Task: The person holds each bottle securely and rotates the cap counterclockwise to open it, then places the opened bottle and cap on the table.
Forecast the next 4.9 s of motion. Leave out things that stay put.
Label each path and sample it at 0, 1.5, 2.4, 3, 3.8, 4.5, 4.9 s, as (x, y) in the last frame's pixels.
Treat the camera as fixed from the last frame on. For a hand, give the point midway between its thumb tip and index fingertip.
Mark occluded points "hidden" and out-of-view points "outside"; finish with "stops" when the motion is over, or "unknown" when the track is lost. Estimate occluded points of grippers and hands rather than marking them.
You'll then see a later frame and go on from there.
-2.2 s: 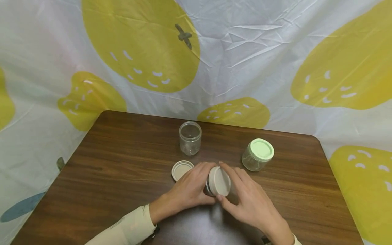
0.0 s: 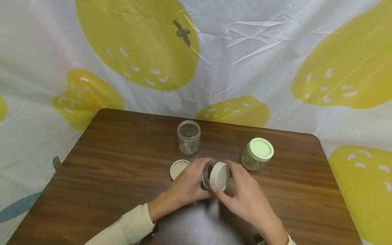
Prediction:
short glass jar: (208, 177) (211, 160) (217, 153) stops
white jar lid: (220, 176) (232, 180) (223, 177) (223, 177) (221, 178) (217, 178) (216, 178)
left hand: (216, 173) (217, 157) (221, 151) stops
right hand: (220, 172) (232, 178) (224, 174) (225, 174) (224, 176) (221, 177) (220, 178)

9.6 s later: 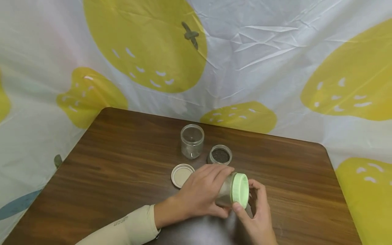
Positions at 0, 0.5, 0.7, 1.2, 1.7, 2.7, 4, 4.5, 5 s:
tall clear jar: (225, 189) (216, 195) stops
light green jar lid: (241, 191) (231, 197) (230, 197) (228, 196) (230, 198) (230, 200) (231, 196) stops
left hand: (232, 186) (222, 191) (222, 193) (219, 192) (222, 194) stops
right hand: (239, 188) (227, 191) (227, 190) (225, 191) (227, 194) (226, 195) (229, 190) (235, 189) (229, 193)

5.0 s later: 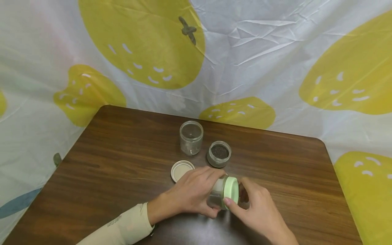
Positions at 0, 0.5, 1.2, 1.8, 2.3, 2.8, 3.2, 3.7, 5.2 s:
tall clear jar: (216, 193) (216, 192) (221, 190) (220, 187) (225, 179) (237, 171) (248, 169) (259, 163) (256, 158)
light green jar lid: (231, 193) (232, 194) (244, 193) (251, 191) (254, 197) (253, 199) (255, 198) (258, 195) (251, 190)
left hand: (223, 188) (224, 187) (224, 185) (223, 182) (228, 175) (241, 166) (250, 164) (260, 160) (257, 154)
right hand: (229, 189) (231, 190) (242, 189) (249, 188) (254, 195) (254, 199) (254, 195) (258, 191) (254, 192)

